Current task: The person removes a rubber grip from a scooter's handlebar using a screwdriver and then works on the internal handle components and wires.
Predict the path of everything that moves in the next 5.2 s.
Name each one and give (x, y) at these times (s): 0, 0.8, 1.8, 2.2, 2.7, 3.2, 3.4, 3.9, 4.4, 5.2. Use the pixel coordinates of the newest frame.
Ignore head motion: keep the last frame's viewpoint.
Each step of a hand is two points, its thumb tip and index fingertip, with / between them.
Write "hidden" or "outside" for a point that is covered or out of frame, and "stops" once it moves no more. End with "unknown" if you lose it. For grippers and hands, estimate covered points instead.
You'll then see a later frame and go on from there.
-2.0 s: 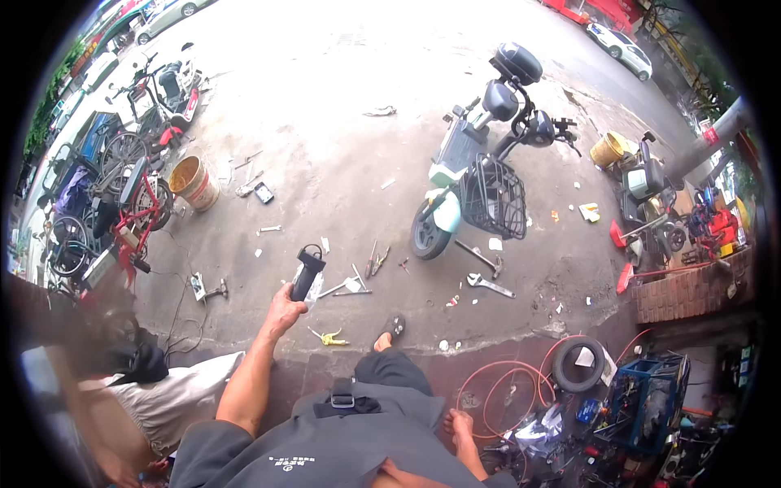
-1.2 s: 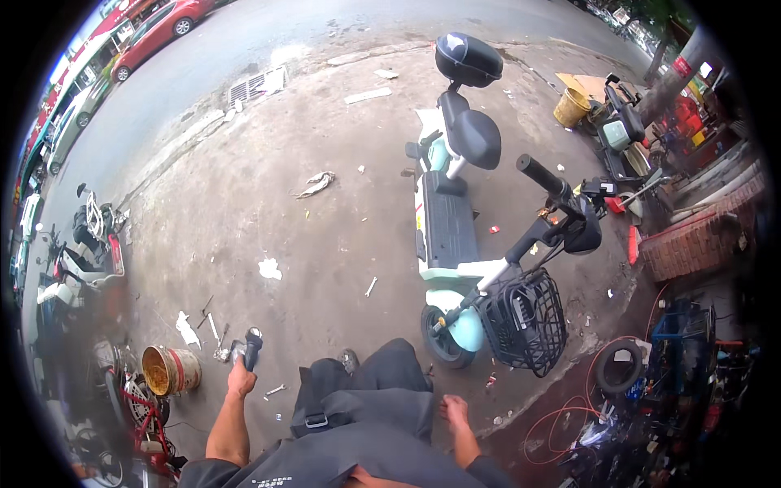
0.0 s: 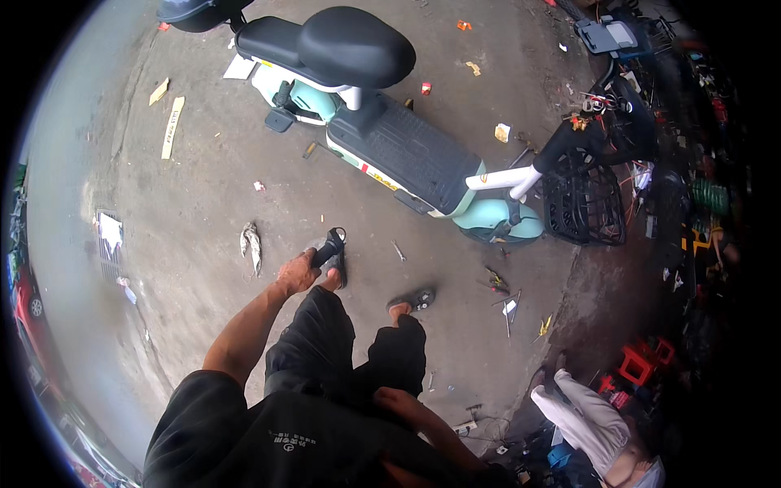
black throttle grip: (328, 248) (410, 245) hidden hidden hidden hidden hidden hidden hidden hidden
red-handled screwdriver: (493, 288) (493, 288) hidden hidden (538, 171) (632, 107) (639, 92) (656, 101) (657, 100) (646, 104)
small clear plastic bag: (389, 261) (424, 235) (398, 211) (398, 211) hidden hidden hidden hidden hidden hidden
left hand: (317, 272)/(314, 256) (401, 246)/(416, 234) (438, 250)/(444, 241) (459, 249)/(468, 238) (511, 208)/(519, 210) (603, 198)/(613, 199) (617, 185)/(626, 186) (623, 178)/(631, 183) (624, 179)/(633, 183) (617, 186)/(625, 192)
right hand: (373, 397)/(372, 399) (477, 290)/(476, 292) (482, 247)/(485, 246) (459, 249)/(463, 242) (652, 252)/(670, 233) (695, 202)/(693, 186) (688, 216)/(687, 197) (692, 219)/(687, 198) (700, 207)/(701, 180) (699, 208)/(698, 185)

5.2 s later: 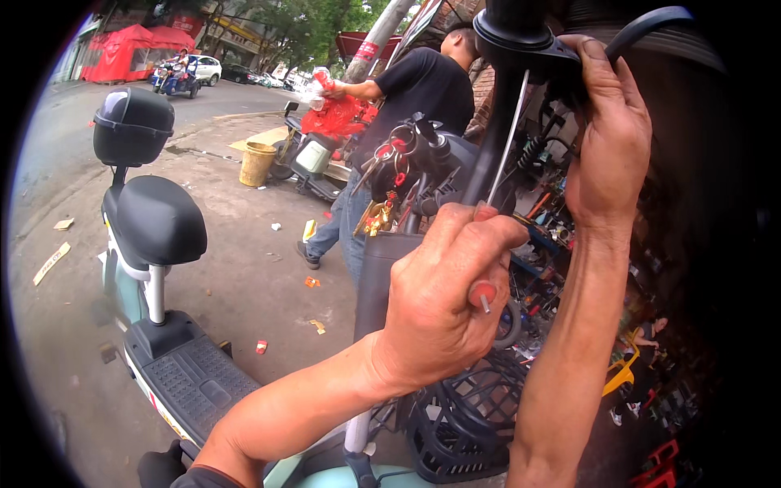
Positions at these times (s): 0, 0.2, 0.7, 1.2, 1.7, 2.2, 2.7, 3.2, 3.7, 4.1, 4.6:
red-handled screwdriver: (491, 200) (496, 208) (493, 195) (524, 197) (527, 199) (506, 236) (450, 316) (460, 329) (470, 344) (485, 362) (486, 329)
left hand: (497, 253)/(516, 233) (508, 281)/(514, 246) (491, 262)/(495, 249) (553, 248)/(560, 239) (588, 238)/(516, 153) (533, 259)/(502, 229) (455, 309)/(463, 314) (523, 322)/(528, 357) (474, 348)/(487, 348) (514, 352)/(451, 349) (543, 365)/(450, 335)
right hand: (600, 53)/(565, 41) (589, 50)/(558, 43) (570, 39)/(547, 40) (569, 38)/(546, 36) (568, 50)/(545, 42) (580, 88)/(557, 73) (562, 112)/(556, 84) (527, 214)/(495, 244) (494, 200)/(467, 228) (477, 216)/(457, 235) (480, 202)/(468, 220)

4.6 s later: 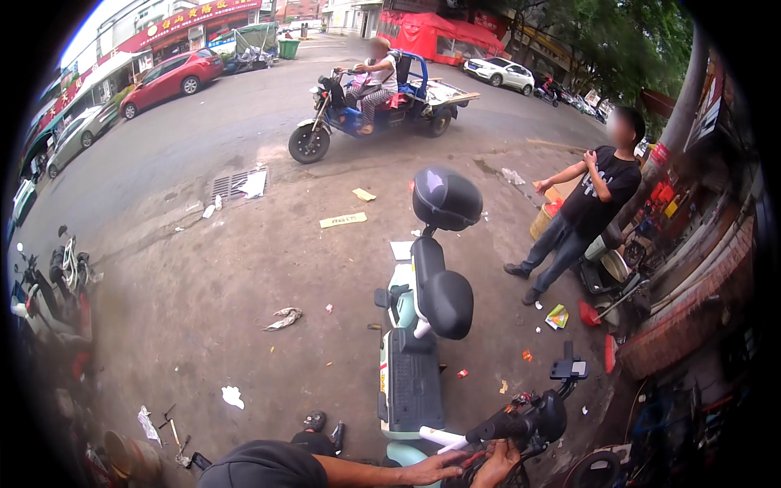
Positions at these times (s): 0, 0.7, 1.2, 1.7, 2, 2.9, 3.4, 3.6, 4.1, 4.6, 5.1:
red-handled screwdriver: (471, 459) (472, 455) (475, 453) hidden hidden (455, 406) (466, 427) (448, 420) (447, 418) (448, 409) (445, 406)
left hand: (462, 471)/(471, 453) (468, 456)/(474, 452) (465, 466)/(477, 455) (460, 463)/(468, 461) (463, 464)/(465, 464) (459, 420)/(462, 408) (476, 440)/(474, 413) (466, 435)/(462, 413) (472, 431)/(467, 409) (467, 427)/(460, 406) (464, 423)/(457, 401)
right hand: (502, 440)/(494, 440) (499, 440)/(488, 441) (498, 442)/(490, 443) (531, 436)/(519, 415) (526, 437)/(513, 423) (528, 434)/(513, 416) (526, 443)/(513, 424) (521, 444)/(514, 435) (527, 447)/(525, 439) (530, 442)/(530, 434) (534, 439)/(536, 432)

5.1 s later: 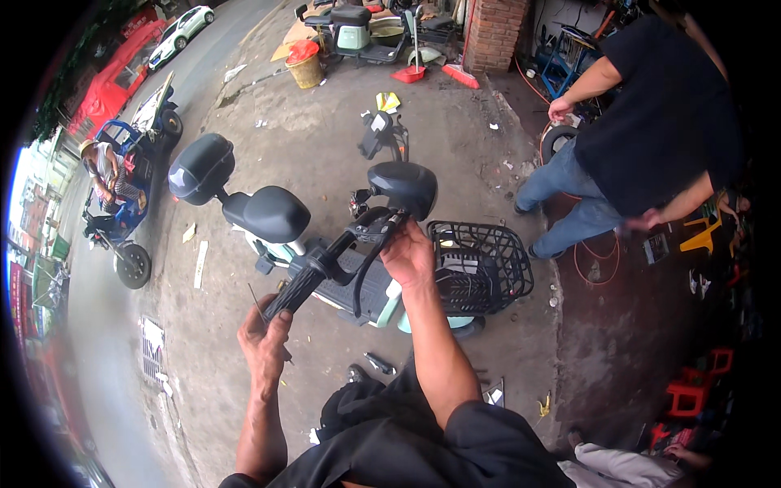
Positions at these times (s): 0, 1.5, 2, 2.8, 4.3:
red-handled screwdriver: (262, 317) (270, 307) (273, 306) (243, 373) (339, 333)
left hand: (285, 311)/(277, 297) (289, 316)/(287, 283) (299, 317)/(293, 285) (253, 368)/(260, 373) (345, 340)/(348, 335)

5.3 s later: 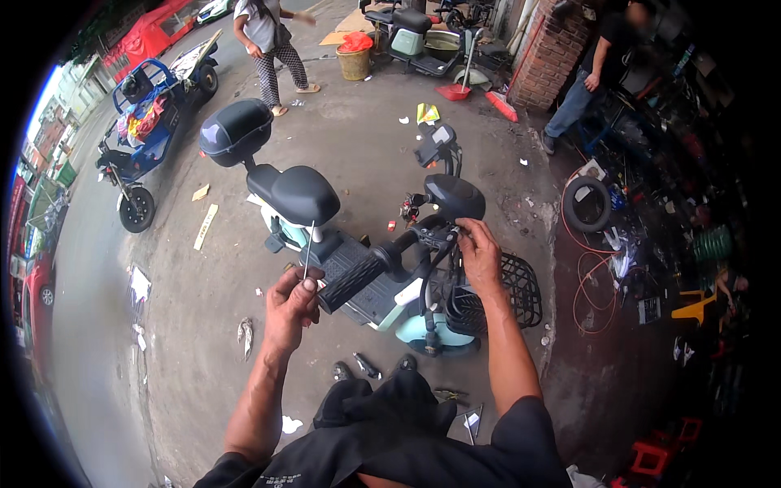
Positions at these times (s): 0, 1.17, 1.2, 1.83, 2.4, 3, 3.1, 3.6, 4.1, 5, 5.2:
red-handled screwdriver: (305, 276) (330, 277) (330, 277) (331, 278) (333, 276) (333, 275) (333, 276) (331, 277) stops
left hand: (313, 283)/(320, 277) (347, 289)/(350, 273) (347, 289)/(350, 273) (346, 284)/(351, 270) (348, 285)/(354, 270) (347, 282)/(353, 268) (347, 284)/(352, 269) (346, 283)/(352, 270) (346, 281)/(353, 270) (340, 280)/(348, 274) (339, 283)/(345, 276)

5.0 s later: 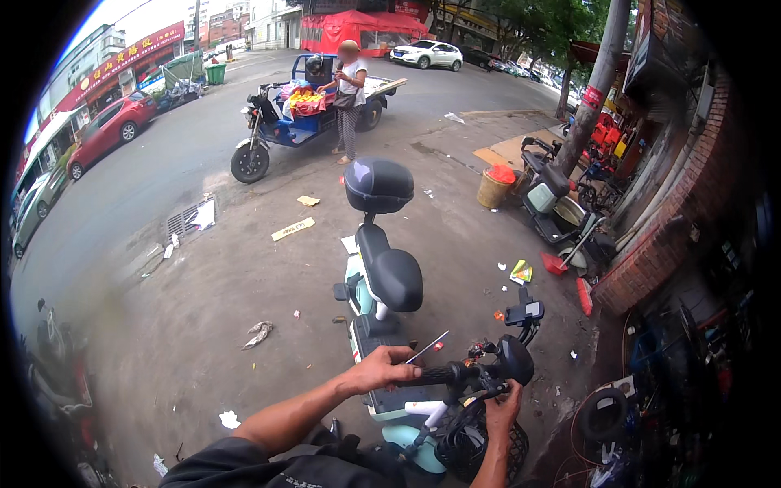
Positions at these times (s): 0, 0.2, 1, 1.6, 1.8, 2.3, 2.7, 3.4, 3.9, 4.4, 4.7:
left hand: (421, 371)/(422, 369) (418, 372)/(419, 369) (402, 353)/(403, 356) (407, 359)/(405, 358) (405, 361)/(403, 360) (409, 363)/(407, 360) (406, 363)/(406, 359) (407, 367)/(408, 364) (415, 371)/(416, 368) stops
right hand: (494, 391)/(506, 382) (496, 390)/(505, 381) (503, 380)/(501, 374) (493, 387)/(506, 375) (497, 388)/(507, 376) (505, 380)/(503, 377) (486, 388)/(499, 381) (507, 383)/(509, 379) (490, 387)/(501, 381) (506, 392)/(511, 382) (511, 386)/(513, 377)

